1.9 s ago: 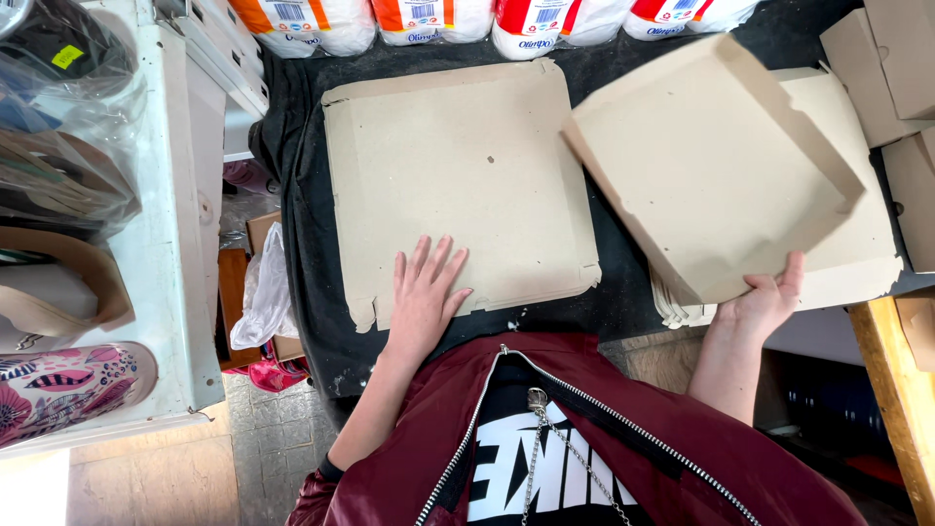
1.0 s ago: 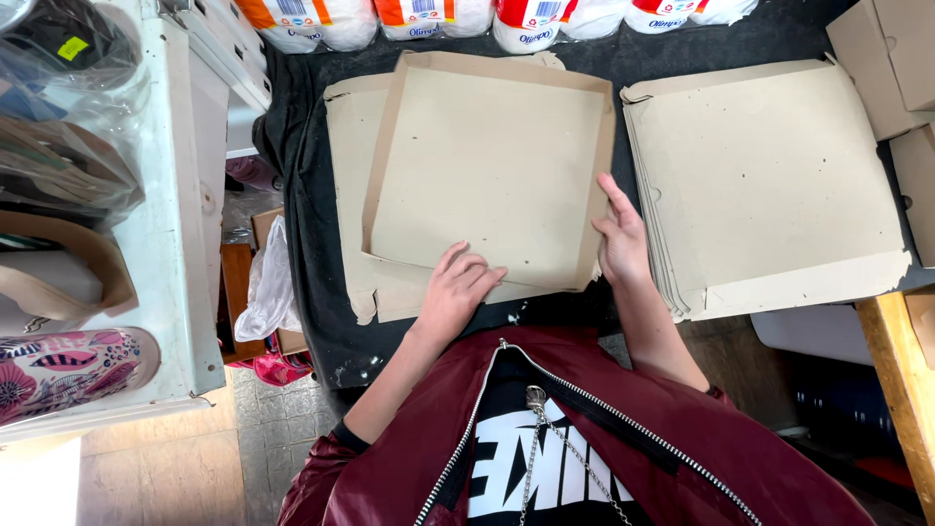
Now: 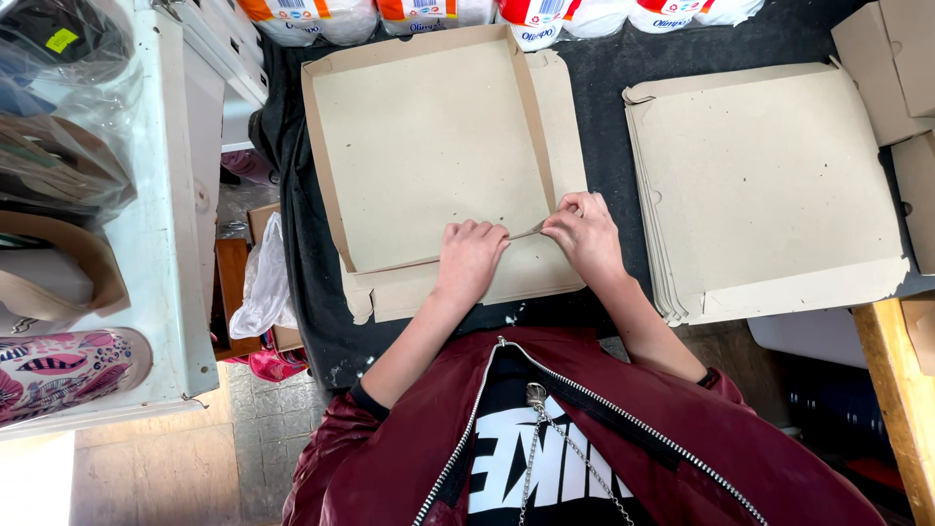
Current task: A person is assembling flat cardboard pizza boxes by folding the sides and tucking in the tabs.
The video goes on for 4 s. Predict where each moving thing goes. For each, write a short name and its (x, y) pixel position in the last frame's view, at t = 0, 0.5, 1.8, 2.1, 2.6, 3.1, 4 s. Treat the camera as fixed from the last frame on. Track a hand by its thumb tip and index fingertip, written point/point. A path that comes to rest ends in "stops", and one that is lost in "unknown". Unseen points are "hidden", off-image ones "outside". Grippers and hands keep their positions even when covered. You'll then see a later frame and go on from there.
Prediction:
tan cardboard pizza box tray: (431, 149) (439, 149) (468, 155) (468, 156) (477, 155) (479, 177) (475, 154)
left hand: (509, 239)/(505, 239) (525, 225)/(522, 231) (549, 255)/(547, 250) (556, 254)/(552, 251) (481, 216)/(488, 199) (415, 269)/(410, 265) (547, 261)/(552, 256)
right hand: (542, 228)/(549, 227) (569, 229)/(569, 233) (567, 260)/(566, 253) (568, 259)/(570, 256) (586, 263)/(590, 259) (630, 226)/(631, 214) (574, 258)/(577, 255)

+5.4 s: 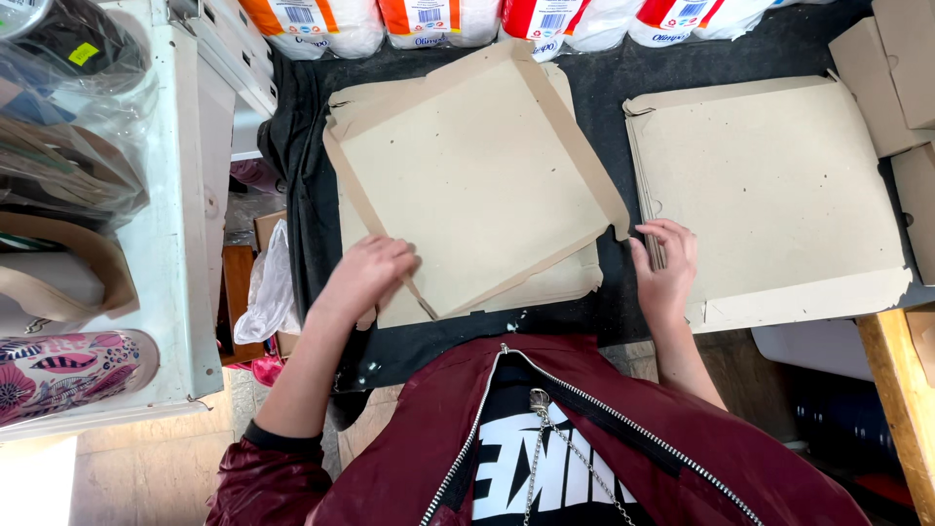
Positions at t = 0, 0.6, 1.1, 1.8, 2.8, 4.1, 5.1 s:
tan cardboard pizza box tray: (475, 178) (473, 167) (468, 172) (490, 170) (450, 132) (459, 193) (462, 198)
left hand: (413, 266)/(409, 268) (532, 272)/(523, 275) (563, 261)/(560, 262) (460, 280)/(479, 251) (362, 248)/(366, 254) (448, 219)/(440, 181) (431, 284)/(431, 258)
right hand: (629, 239)/(634, 232) (564, 276)/(566, 272) (576, 264)/(582, 265) (620, 252)/(636, 249) (620, 205)/(607, 192) (512, 202)/(523, 167) (528, 274)/(534, 235)

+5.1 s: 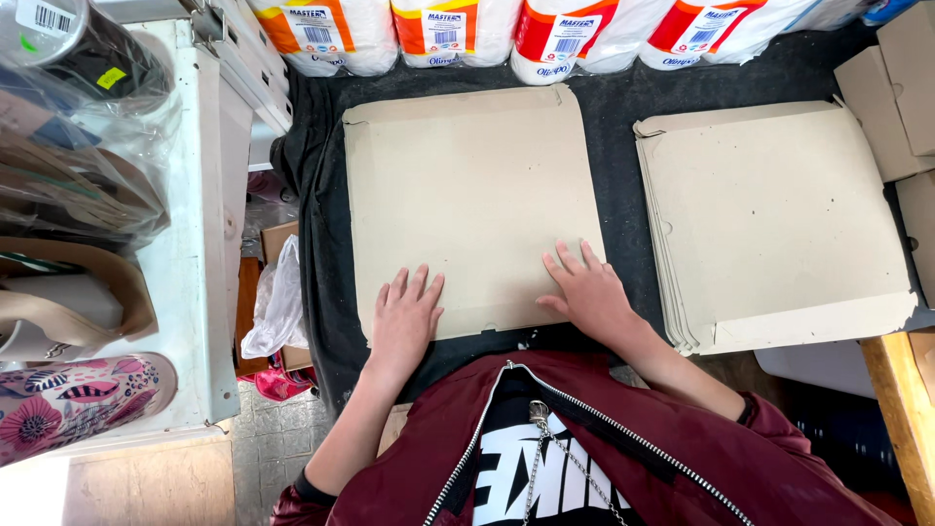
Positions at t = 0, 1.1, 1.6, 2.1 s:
left hand: (442, 302)/(442, 276) (288, 147)/(349, 81) (474, 119)/(421, 35) (339, 257)/(307, 239)
right hand: (538, 293)/(544, 254) (685, 107)/(582, 79) (500, 156)/(536, 46) (590, 234)/(611, 203)

